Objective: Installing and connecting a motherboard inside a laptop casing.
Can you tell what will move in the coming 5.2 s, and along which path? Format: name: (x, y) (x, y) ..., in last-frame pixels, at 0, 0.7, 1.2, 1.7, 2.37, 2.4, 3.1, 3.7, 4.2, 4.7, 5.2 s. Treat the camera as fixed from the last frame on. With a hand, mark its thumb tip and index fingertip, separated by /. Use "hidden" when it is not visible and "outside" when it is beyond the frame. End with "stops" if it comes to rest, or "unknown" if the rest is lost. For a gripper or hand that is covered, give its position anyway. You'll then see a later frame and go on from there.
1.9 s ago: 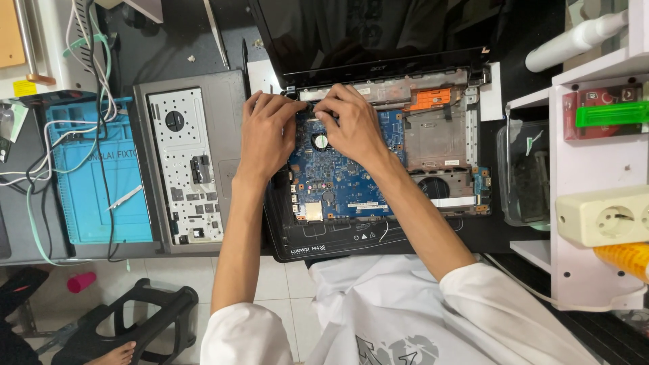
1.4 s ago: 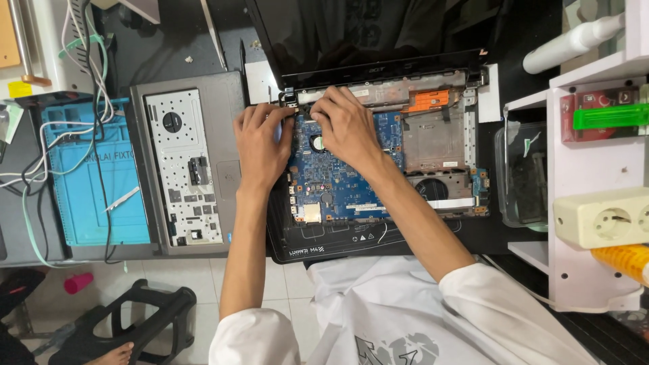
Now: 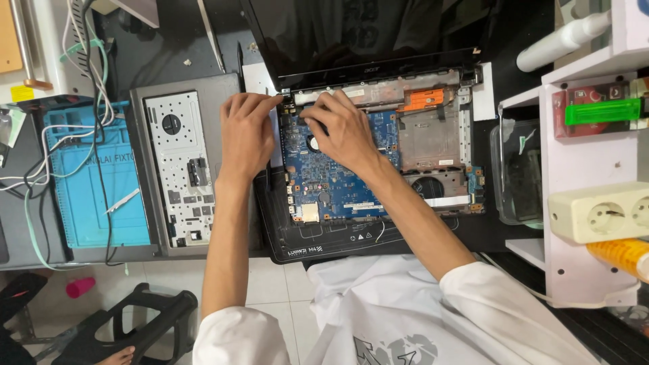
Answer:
left hand: (264, 118)/(279, 97) (279, 116)/(283, 106) (298, 109)/(297, 103) (294, 110)/(291, 106) (289, 120)/(297, 110) (287, 121)/(297, 111) (280, 129)/(297, 114) (282, 127)/(294, 110) (273, 132)/(292, 109) (273, 127)/(292, 108) (285, 123)/(287, 113)
right hand: (309, 119)/(306, 116) (316, 105)/(318, 108) (314, 105)/(317, 104) (315, 109)/(309, 107) (313, 114)/(312, 110) (312, 115)/(313, 110) (310, 122)/(308, 111) stops

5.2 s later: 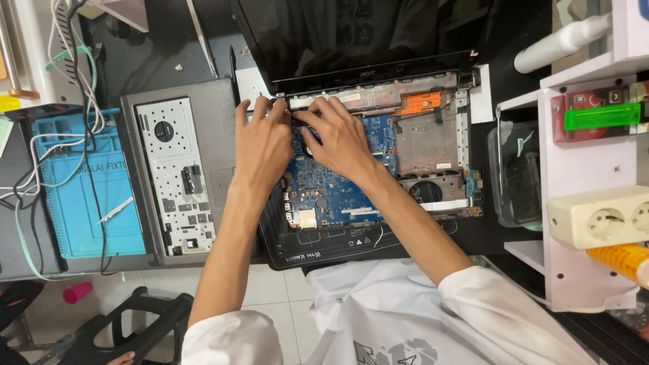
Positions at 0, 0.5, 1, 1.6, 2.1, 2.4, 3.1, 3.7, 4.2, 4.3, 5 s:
left hand: (280, 129)/(282, 119) (286, 126)/(287, 121) (265, 135)/(291, 114) (263, 130)/(287, 114) (272, 125)/(287, 120) (278, 122)/(286, 121) (293, 126)/(289, 119) (295, 128)/(289, 119) (285, 119)/(289, 112) (292, 124)/(299, 118) (288, 127)/(299, 121)

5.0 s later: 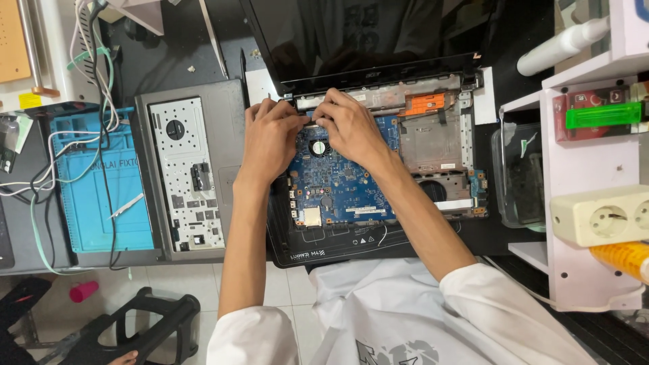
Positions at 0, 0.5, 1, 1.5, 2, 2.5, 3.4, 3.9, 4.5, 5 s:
left hand: (296, 125)/(307, 120) (288, 151)/(303, 120) (279, 141)/(294, 115) (288, 139)/(294, 116) (279, 129)/(301, 115) (288, 121)/(291, 120) (281, 128)/(277, 83) (283, 124)/(267, 74) (274, 109)/(269, 105) (284, 115)/(279, 112)
right hand: (319, 120)/(318, 118) (327, 137)/(313, 117) (324, 138)/(315, 120) (325, 139)/(315, 121) (328, 144)/(308, 114) (327, 144)/(308, 116) (327, 146)/(308, 116) (325, 146)/(305, 114) stops

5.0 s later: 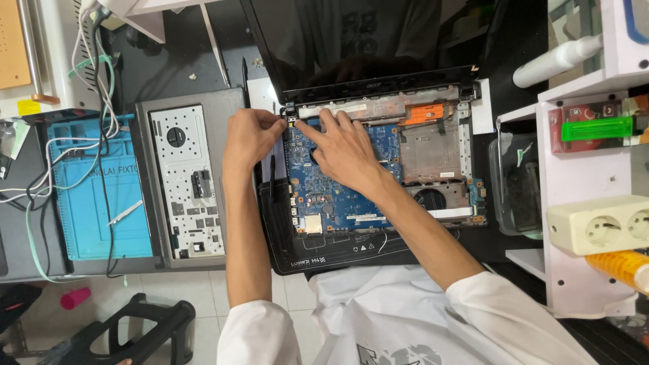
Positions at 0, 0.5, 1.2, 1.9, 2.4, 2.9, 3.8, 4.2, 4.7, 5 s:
left hand: (283, 123)/(279, 119) (282, 122)/(278, 120) (285, 125)/(277, 121) (303, 143)/(294, 125) (292, 146)/(297, 127) (286, 161)/(297, 127) (282, 154)/(297, 123) (277, 151)/(302, 125) (274, 150)/(297, 125) (278, 143)/(298, 129)
right hand: (322, 151)/(300, 120) (321, 152)/(301, 122) (321, 150)/(301, 119) (389, 108)/(390, 91) outside outside (509, 4)/outside (506, 0)/outside (499, 6)/outside (500, 6)/outside

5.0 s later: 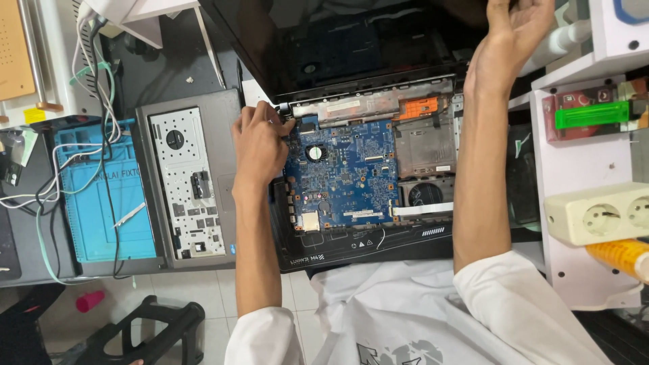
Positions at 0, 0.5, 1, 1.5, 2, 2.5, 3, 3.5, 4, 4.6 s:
black-handled precision screwdriver: (269, 157) (269, 157) (269, 157) (269, 157) (269, 157) (269, 157) (261, 158) (348, 169) stops
black laptop screen lid: (350, 43) (365, 41) (365, 44) (367, 46) (362, 78) stops
left hand: (275, 139)/(295, 124) (279, 147)/(297, 122) (280, 149)/(293, 123) (292, 154)/(299, 130) (339, 173)/(328, 144) (308, 171)/(303, 153) (269, 165)/(262, 165) (325, 175)/(325, 170) (330, 177)/(329, 171) (332, 179)/(330, 171)
right hand: outside outside (466, 31)/(488, 7) (458, 51)/(493, 11) (410, 108)/(422, 81) (352, 176)/(347, 153) (353, 174)/(347, 155) (373, 174)/(375, 147) (370, 177)/(372, 162) (369, 175)/(370, 165)

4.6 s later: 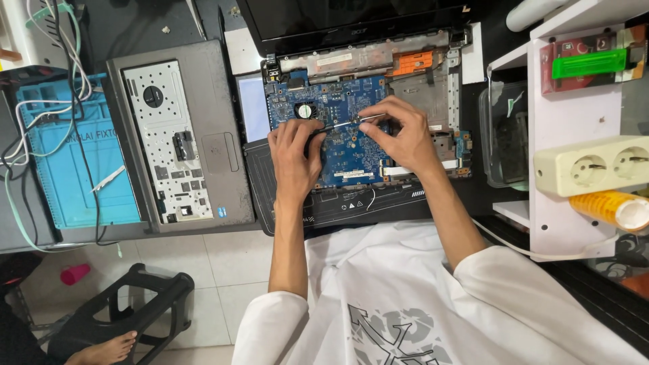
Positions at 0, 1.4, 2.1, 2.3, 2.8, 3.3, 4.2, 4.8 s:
black-handled precision screwdriver: (341, 125) (339, 125) (339, 124) (341, 123) (351, 120) (346, 134) (330, 165) (331, 162)
left hand: (322, 134)/(320, 125) (324, 132)/(323, 124) (325, 132)/(324, 124) (325, 131)/(323, 124) (322, 132)/(322, 127) (319, 143)/(318, 136) (298, 175)/(301, 163) (314, 171)/(315, 159)
right hand: (362, 129)/(363, 118) (362, 129)/(363, 120) (363, 128)/(366, 122) (365, 123)/(369, 117) (391, 108)/(394, 101) (390, 117)/(392, 108) (368, 143)/(370, 139) (360, 161)/(362, 146)

